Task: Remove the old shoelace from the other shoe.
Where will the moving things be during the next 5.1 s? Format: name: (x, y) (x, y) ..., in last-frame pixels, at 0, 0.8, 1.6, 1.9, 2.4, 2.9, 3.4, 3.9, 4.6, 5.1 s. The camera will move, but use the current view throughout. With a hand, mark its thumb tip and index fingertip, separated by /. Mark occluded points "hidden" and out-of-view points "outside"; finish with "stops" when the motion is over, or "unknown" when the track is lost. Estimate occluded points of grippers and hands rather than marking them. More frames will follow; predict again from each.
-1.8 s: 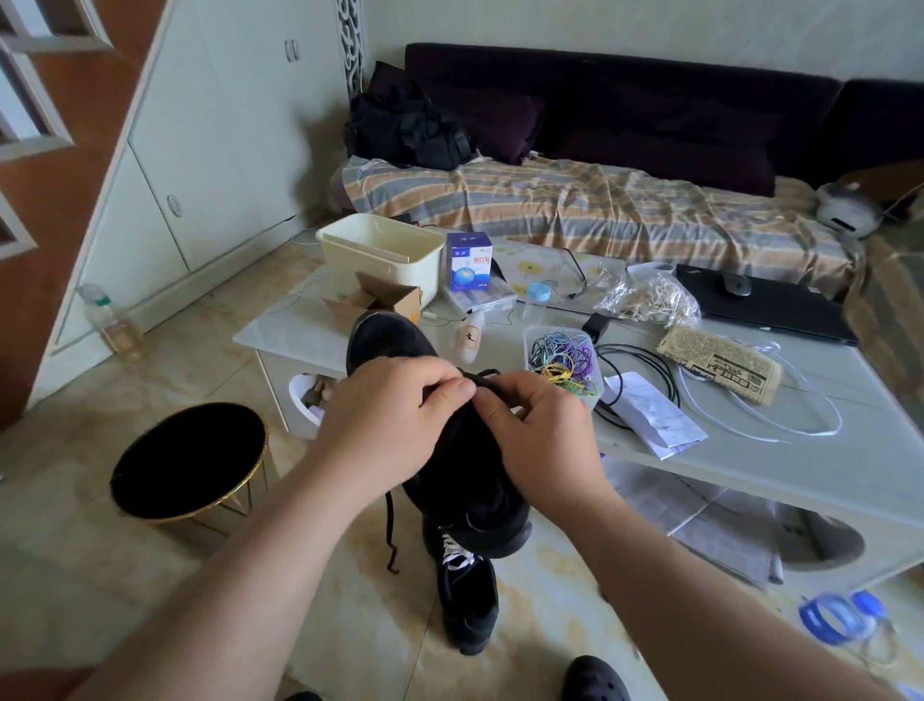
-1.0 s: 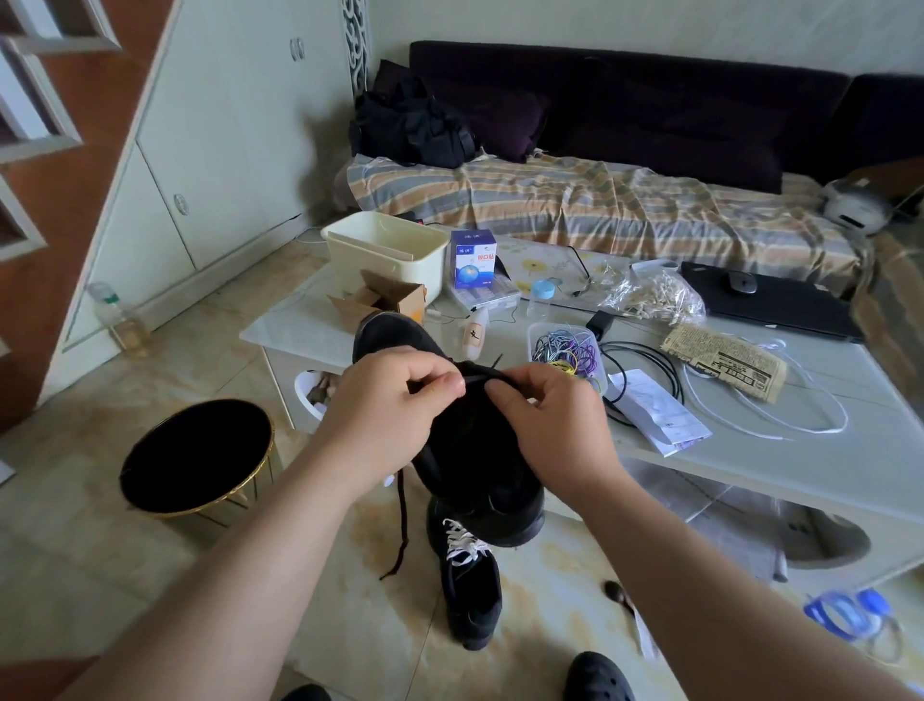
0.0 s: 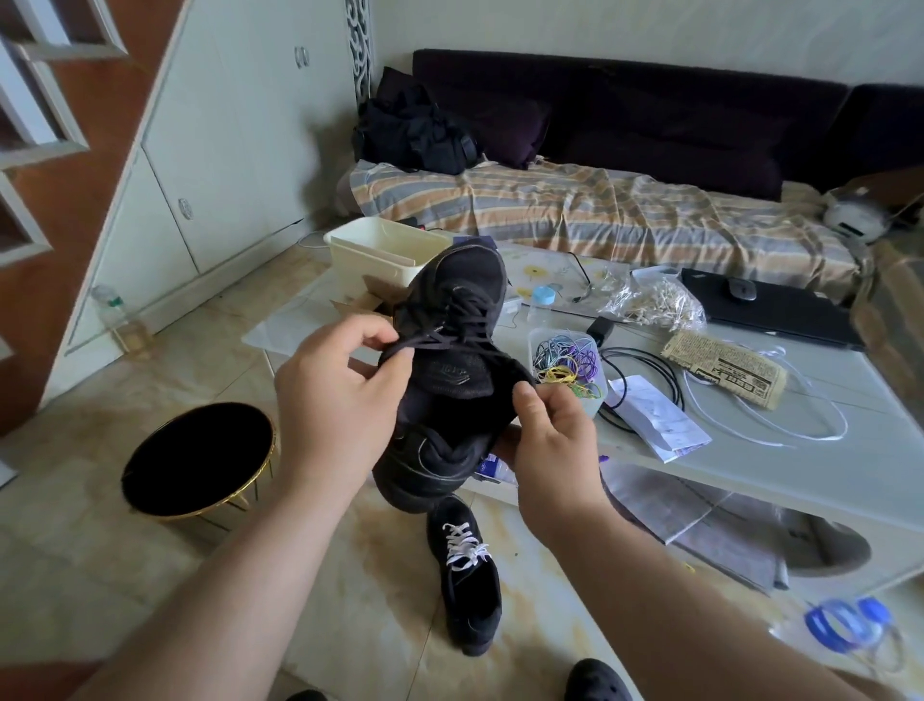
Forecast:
black sneaker: (449, 379) (469, 444) (432, 431) (433, 417) (449, 448) (445, 411) (470, 399) (469, 447) (477, 403) (474, 423)
black shoelace: (450, 327) (479, 373) (517, 351) (506, 364) (462, 373) (459, 346) (466, 333) (468, 367) (425, 364) (447, 382)
left hand: (403, 352)/(393, 347) (466, 380)/(443, 378) (400, 359)/(394, 365) (407, 358)/(395, 370) (450, 377)/(443, 383) (397, 342)/(392, 358) (409, 362)/(402, 373) (474, 385)/(473, 366) (344, 376)/(360, 395) (455, 391)/(454, 391)
right hand: (516, 386)/(514, 410) (482, 396)/(475, 394) (546, 351)/(556, 363) (557, 368)/(537, 372) (463, 395)/(452, 394) (513, 382)/(511, 394) (541, 369)/(534, 393) (498, 381)/(503, 410) (545, 362)/(535, 386) (523, 381)/(524, 410)

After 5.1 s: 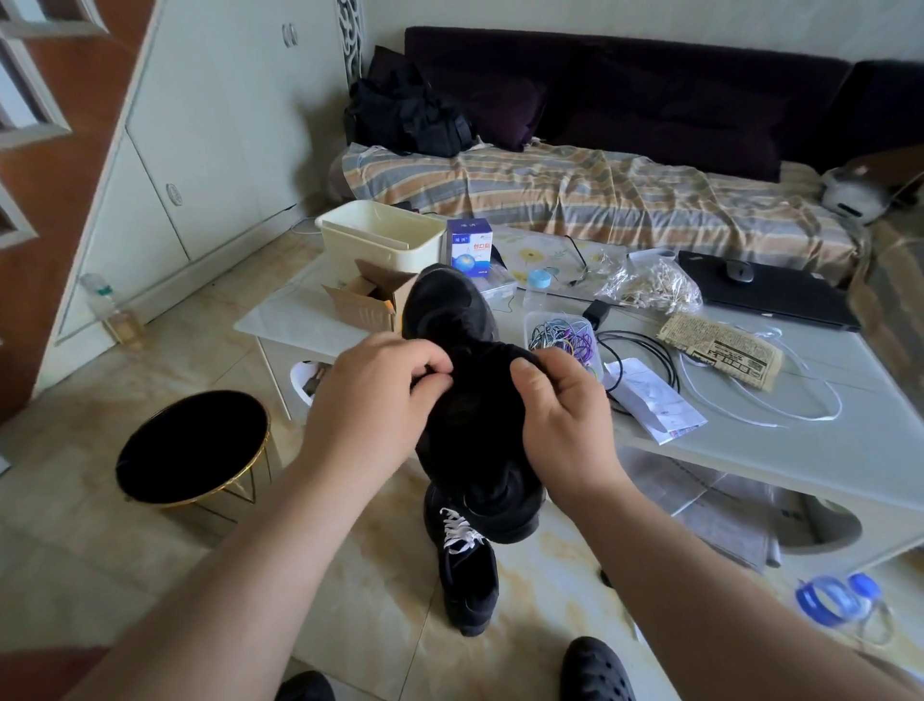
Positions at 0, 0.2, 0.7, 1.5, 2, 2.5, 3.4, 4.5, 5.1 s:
black sneaker: (468, 405) (469, 408) (473, 385) (457, 396) (431, 400) (413, 403) (467, 423) (484, 423) (476, 416)
black shoelace: (440, 364) (436, 370) (444, 350) (464, 357) (453, 355) (461, 375) (444, 375) (402, 361) (418, 363)
left hand: (449, 373)/(447, 373) (434, 378)/(437, 362) (440, 378)/(407, 323) (398, 371)/(421, 352) (379, 366)/(385, 332) (367, 361)/(366, 341) (405, 389)/(450, 359) (328, 314)/(297, 336) (478, 393)/(437, 362)
right hand: (518, 362)/(519, 391) (524, 355)/(525, 386) (538, 355)/(532, 377) (476, 377)/(488, 381) (475, 386)/(477, 403) (497, 395)/(497, 427) (506, 366)/(498, 395) (534, 369)/(546, 406) (525, 361)/(532, 396)

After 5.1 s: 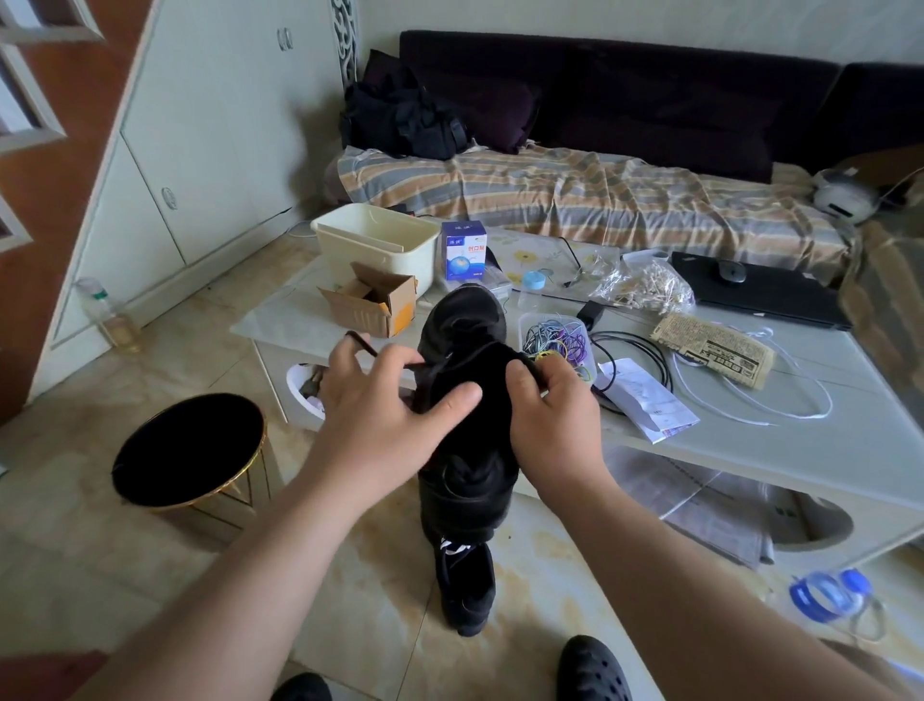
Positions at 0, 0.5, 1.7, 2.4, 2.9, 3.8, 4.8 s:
black sneaker: (469, 416) (443, 451) (455, 468) (439, 452) (420, 430) (450, 468) (459, 443)
black shoelace: (411, 364) (461, 378) (461, 394) (446, 385) (498, 412) (449, 390) (451, 380)
left hand: (471, 394)/(430, 364) (436, 382)/(430, 380) (447, 395)/(443, 398) (434, 384)/(426, 387) (389, 360)/(383, 368) (445, 398)/(440, 393) (444, 376)/(454, 389)
right hand: (517, 362)/(525, 396) (471, 381)/(476, 384) (465, 405)/(469, 409) (454, 400)/(447, 384) (537, 360)/(538, 359) (468, 391)/(472, 406) (487, 382)/(488, 395)

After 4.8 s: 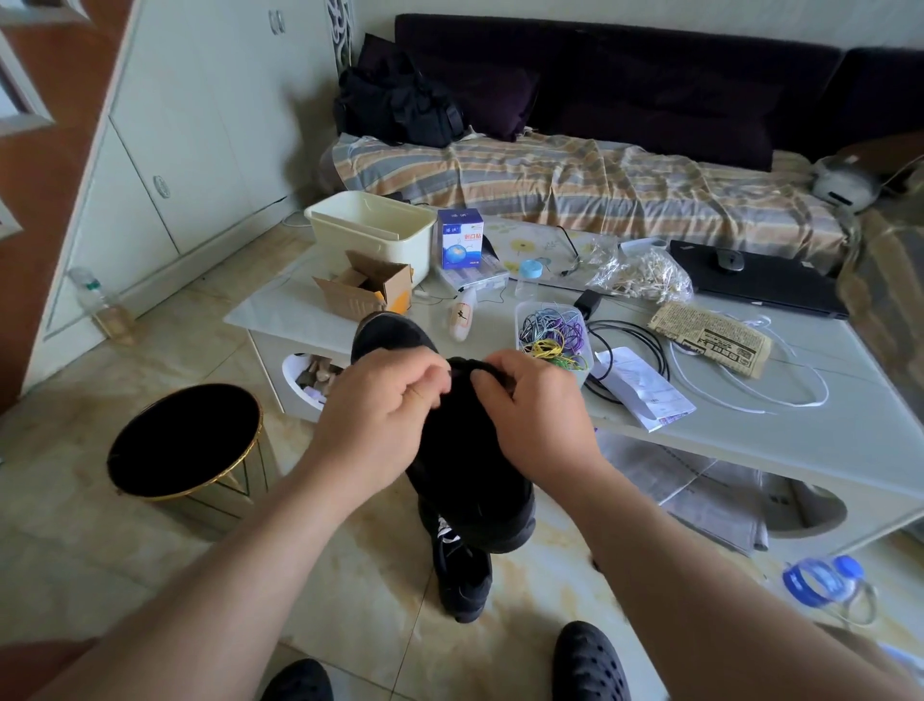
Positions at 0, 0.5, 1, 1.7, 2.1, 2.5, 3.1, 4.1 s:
black sneaker: (453, 431) (453, 434) (469, 403) (436, 354) (441, 385) (459, 405) (453, 416) (447, 425)
black shoelace: (445, 367) (428, 370) (403, 370) (447, 306) (465, 313) (480, 330) (480, 338) (474, 357)
left hand: (438, 363)/(448, 377) (454, 375)/(434, 417) (344, 344)/(353, 351) (398, 335)/(389, 337) (418, 348)/(409, 354) (433, 360)/(428, 362) (433, 361)/(422, 369) (431, 369)/(422, 379)
right hand: (482, 370)/(483, 383) (476, 370)/(477, 382) (521, 362)/(512, 378) (489, 372)/(496, 376) (464, 361)/(452, 336) (500, 349)/(475, 342) (479, 364)/(475, 372) (464, 385)/(469, 375)

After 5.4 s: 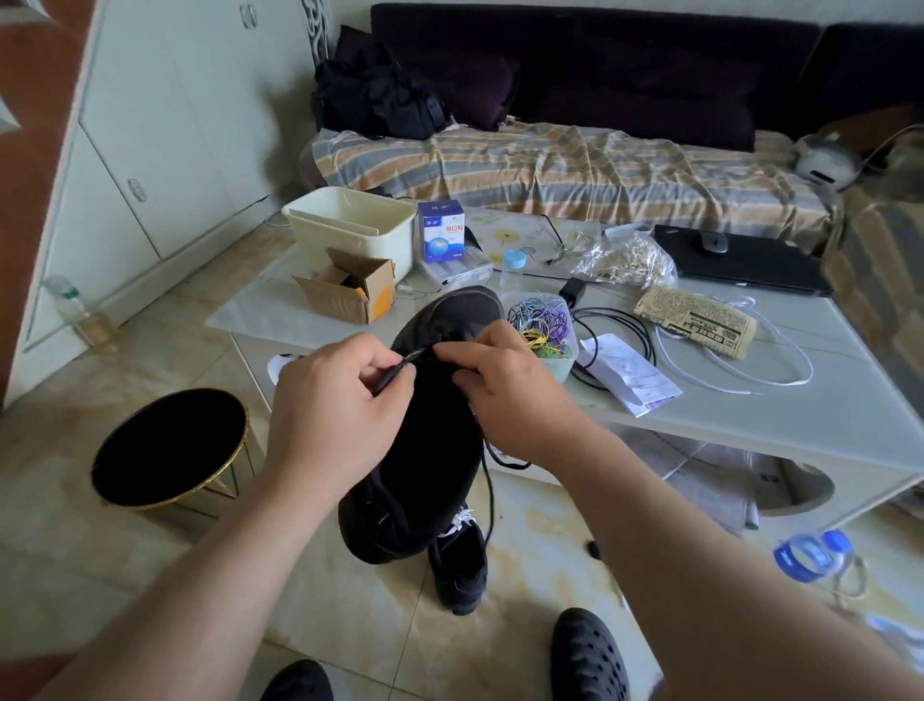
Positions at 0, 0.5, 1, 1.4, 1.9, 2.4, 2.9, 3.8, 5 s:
black sneaker: (427, 423) (398, 398) (418, 426) (407, 405) (432, 424) (437, 445) (432, 440) (456, 432) (411, 413)
black shoelace: (445, 356) (461, 337) (427, 353) (482, 401) (409, 348) (425, 377) (426, 370) (439, 394) (424, 332)
left hand: (408, 369)/(400, 376) (353, 333)/(348, 340) (399, 361)/(386, 373) (362, 338)/(356, 349) (381, 374)/(372, 365) (426, 390)/(429, 395) (425, 357)/(407, 407) (428, 416)/(402, 436) (390, 349)/(372, 365)
right hand: (462, 373)/(433, 348) (546, 345)/(545, 361) (449, 367)/(423, 359) (536, 339)/(537, 354) (457, 371)/(474, 392) (454, 374)/(477, 405) (442, 378)/(444, 383) (483, 360)/(480, 369) (444, 389)/(436, 356)

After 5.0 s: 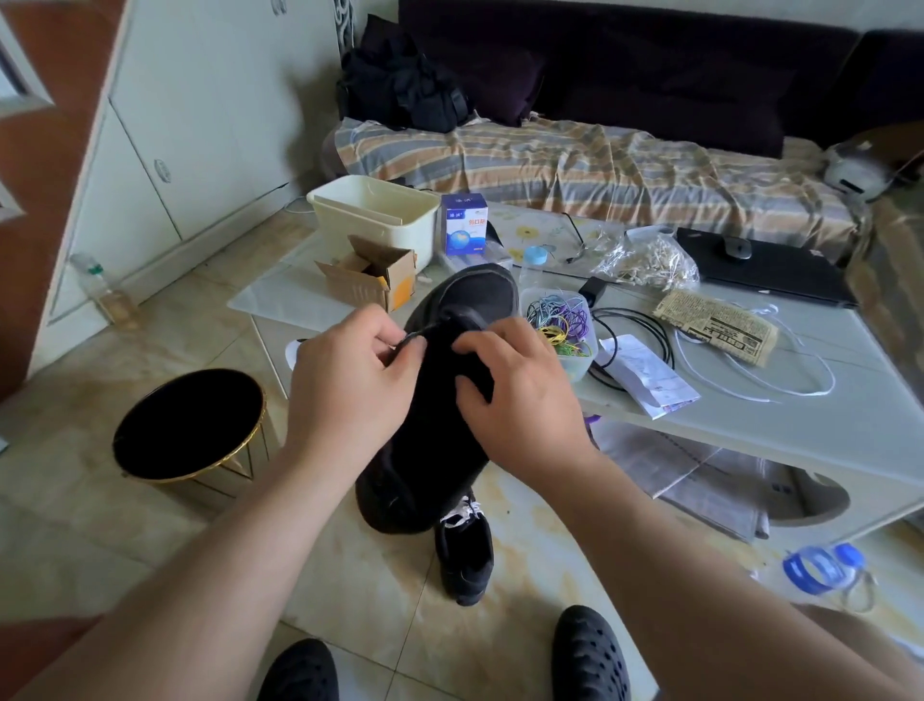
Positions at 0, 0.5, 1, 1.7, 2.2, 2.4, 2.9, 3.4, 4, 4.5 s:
black sneaker: (436, 400) (458, 437) (438, 444) (448, 447) (427, 427) (413, 417) (424, 416) (451, 428) (470, 415) (463, 419)
black shoelace: (453, 321) (465, 361) (467, 366) (459, 368) (491, 346) (483, 345) (465, 361) (437, 352) (433, 343) (419, 352)
left hand: (419, 336)/(401, 352) (448, 369)/(433, 382) (438, 372)/(425, 383) (436, 371)/(427, 382) (408, 351)/(390, 362) (386, 344)/(372, 358) (383, 351)/(369, 361) (436, 370)/(433, 345) (400, 328)/(401, 343) (404, 304)/(431, 318)
right hand: (470, 379)/(463, 346) (478, 366)/(479, 367) (471, 378)/(466, 360) (478, 383)/(470, 363) (560, 346)/(561, 358) (577, 349)/(591, 363) (491, 353)/(503, 346) (474, 366)/(472, 367) (496, 350)/(494, 355) (500, 368)/(494, 380)

